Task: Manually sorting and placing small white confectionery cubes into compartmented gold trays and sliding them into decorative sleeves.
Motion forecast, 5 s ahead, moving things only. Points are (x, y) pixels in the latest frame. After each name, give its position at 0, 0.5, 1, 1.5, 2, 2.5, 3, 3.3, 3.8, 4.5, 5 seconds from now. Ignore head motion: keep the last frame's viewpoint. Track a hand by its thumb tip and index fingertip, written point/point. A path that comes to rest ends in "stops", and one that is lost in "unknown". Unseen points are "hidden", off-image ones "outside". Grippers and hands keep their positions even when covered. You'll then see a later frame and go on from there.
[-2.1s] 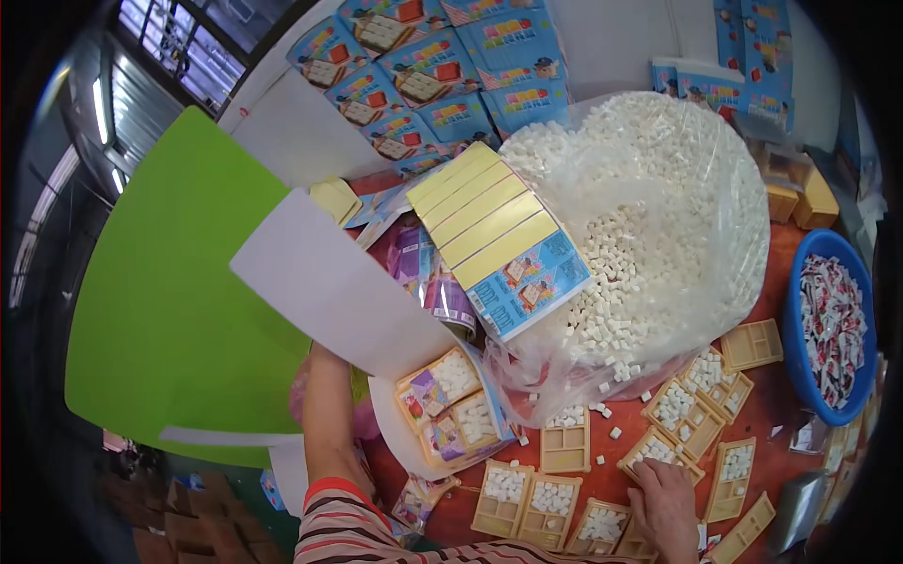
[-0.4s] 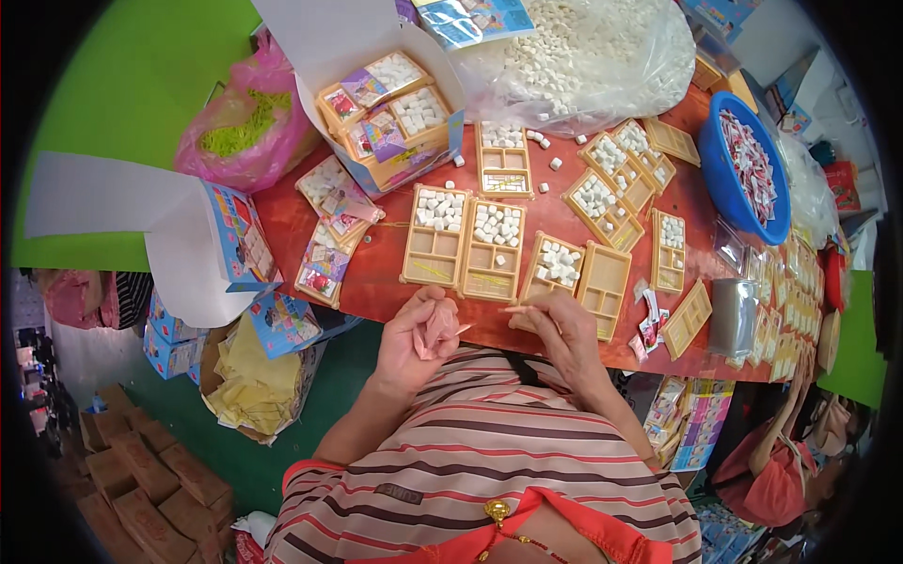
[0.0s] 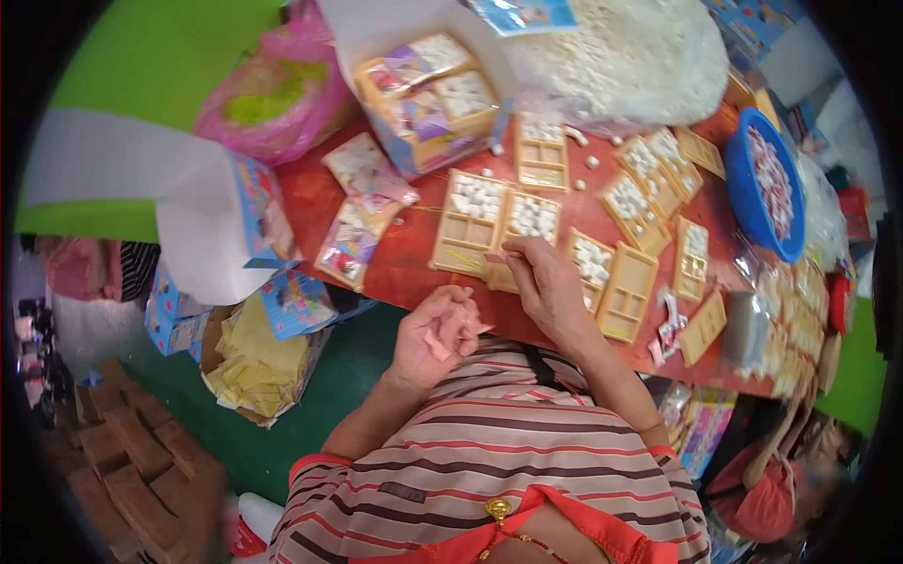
bunch of pink packets: (449, 336) (459, 339) (508, 352) (504, 350) (498, 354) (536, 357) (521, 344) (524, 342) (535, 353) (525, 344) (515, 346)
small pink packet: (495, 258) (481, 256) (466, 255) stops
small pink packet: hidden hidden hidden hidden hidden hidden hidden hidden (554, 362) (618, 329) (619, 330)
left hand: (442, 297)/(461, 294) (463, 290)/(489, 284) (521, 304)/(554, 304) (506, 305)/(539, 312) (508, 311)/(535, 308) (537, 308)/(566, 332) (526, 322)/(547, 309) (529, 317)/(549, 306) (538, 323)/(561, 320) (530, 312)/(547, 313) (519, 310)/(535, 315)
right hand: (512, 258)/(511, 250) (512, 299)/(511, 278) (534, 348)/(536, 325) (553, 322)/(555, 316) (530, 341)/(531, 319) (576, 341)/(581, 331) (585, 321)/(593, 314) (576, 344)/(582, 330) (566, 370)/(572, 363) (635, 336)/(642, 331) (580, 317)/(588, 312)

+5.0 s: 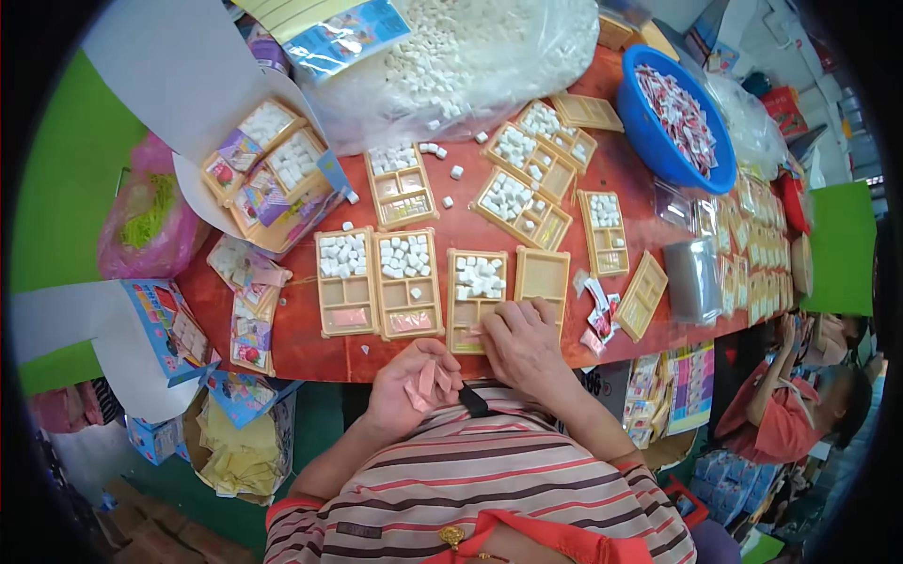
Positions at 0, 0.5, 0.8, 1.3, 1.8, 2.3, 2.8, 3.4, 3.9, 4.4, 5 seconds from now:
bunch of pink packets: (427, 386) (428, 395) (440, 372) (432, 366) (393, 376) (400, 370) (407, 372) (398, 379) (372, 388) (377, 390) hidden
small pink packet: hidden hidden hidden hidden (391, 206) (397, 213) (397, 213) (397, 213) (401, 212) (404, 211) (415, 203)
left hand: (419, 351)/(439, 350) (427, 360)/(441, 354) (425, 335)/(454, 328) (414, 312)/(457, 308) (387, 320)/(422, 306) (392, 320)/(424, 306) (401, 321)/(430, 312) (391, 327)/(420, 316) (361, 339)/(387, 323) (365, 342)/(391, 324) (379, 338)/(415, 328)
right hand: (489, 335)/(494, 328) (565, 255)/(570, 248) (555, 233)/(557, 212) (444, 344)/(443, 330) (400, 203)/(412, 195) (417, 186)/(428, 183) (573, 161)/(581, 171) (449, 186)/(450, 177) (407, 216)/(406, 209) (407, 211)/(411, 205) (402, 396)/(405, 379)

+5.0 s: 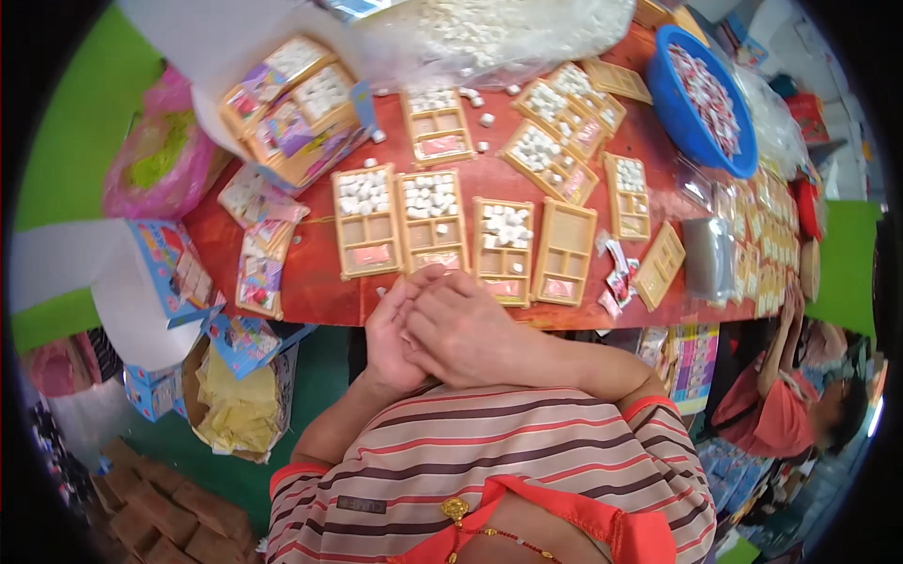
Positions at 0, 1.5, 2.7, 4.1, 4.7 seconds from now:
gold compartment tray: (659, 265) (659, 265) (663, 246) (659, 259) (662, 259)
left hand: (394, 282)/(432, 272) (421, 297)/(448, 286) (424, 295)/(444, 284) unknown
right hand: (415, 342)/(420, 323) (622, 303)/(628, 301) (648, 244)/(651, 237) (644, 280)/(648, 277) (612, 263)/(617, 257)

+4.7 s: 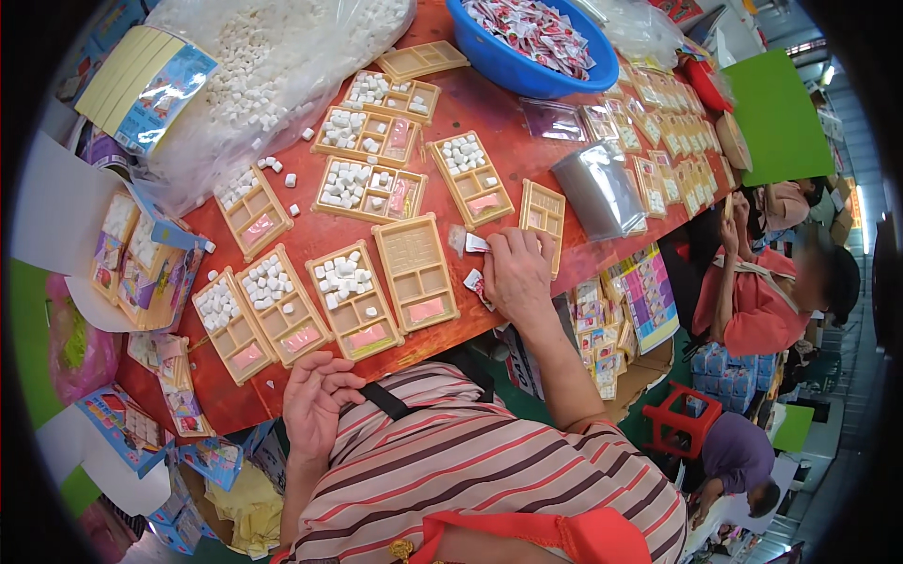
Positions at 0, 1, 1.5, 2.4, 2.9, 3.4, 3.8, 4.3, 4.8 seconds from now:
strawberry sauce sachet: hidden (542, 248) (540, 249) hidden hidden hidden hidden hidden (562, 241)
strawberry sauce sachet: (477, 244) (514, 260) (514, 260) hidden hidden hidden hidden hidden hidden
right hand: (490, 253)/(493, 245) (552, 251)/(546, 239) (544, 256)/(548, 242) (521, 253)/(529, 242) (524, 248)/(528, 242) (522, 249)/(527, 243) (521, 261)/(531, 243) (534, 270)/(544, 256) (557, 269)/(561, 266)

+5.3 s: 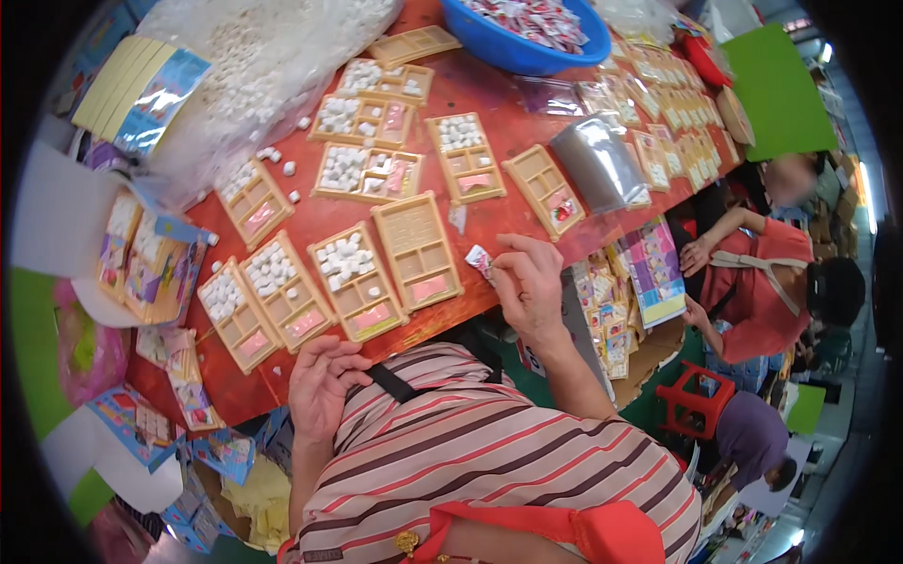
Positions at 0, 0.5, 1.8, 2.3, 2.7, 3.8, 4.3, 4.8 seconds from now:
strawberry sauce sachet: (483, 264) (439, 285) (448, 297) stops
strawberry sauce sachet: hidden hidden (427, 195) (410, 173) (425, 190) (421, 176) (408, 201) (405, 254)
right hand: (496, 272)/(500, 265) (446, 299)/(442, 290) (444, 206)/(440, 195) (419, 173)/(419, 159) (434, 181)/(424, 167) (438, 178)/(434, 163) (430, 193)/(421, 186) (428, 243)/(419, 232)

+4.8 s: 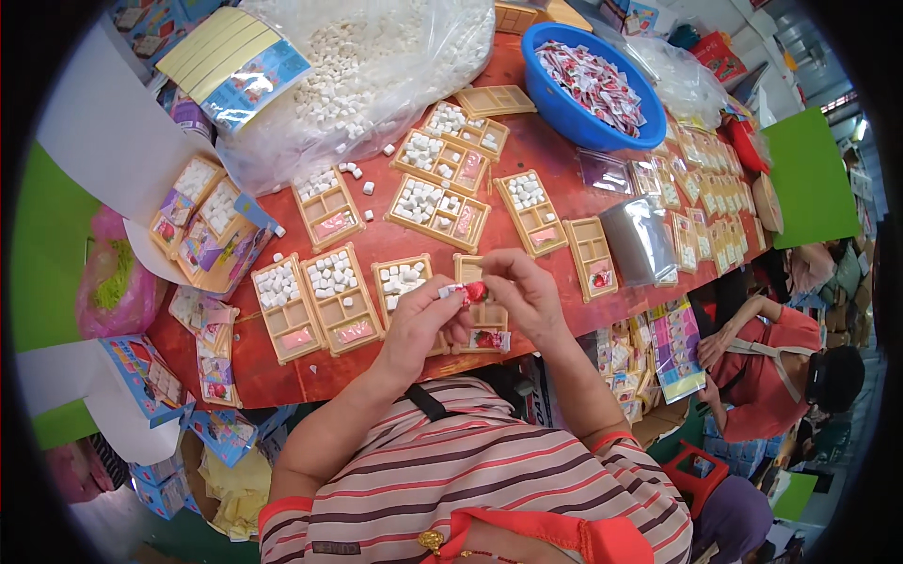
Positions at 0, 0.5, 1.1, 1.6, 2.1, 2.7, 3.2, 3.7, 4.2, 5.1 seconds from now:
strawberry sauce sachet: (464, 292) (480, 229) (474, 226) (473, 224) (473, 224) (473, 224) (473, 224) (473, 224) (473, 224) hidden
left hand: (456, 293)/(469, 303) (456, 286)/(468, 273) (396, 335)/(408, 320) (377, 374)/(380, 354) (372, 370)/(369, 347) (364, 368)/(364, 345) (364, 376)/(365, 356) (324, 368)/(317, 348) (299, 363)/(289, 345) (273, 363)/(269, 345)
right hand: (485, 286)/(479, 275) (492, 216)/(494, 219) (485, 229)/(484, 215) (518, 311)/(520, 297) (523, 306)/(523, 295) (557, 361)/(555, 366) (501, 367)/(502, 360) (430, 310)/(426, 300) (396, 307)/(383, 290) (467, 217)/(464, 210)

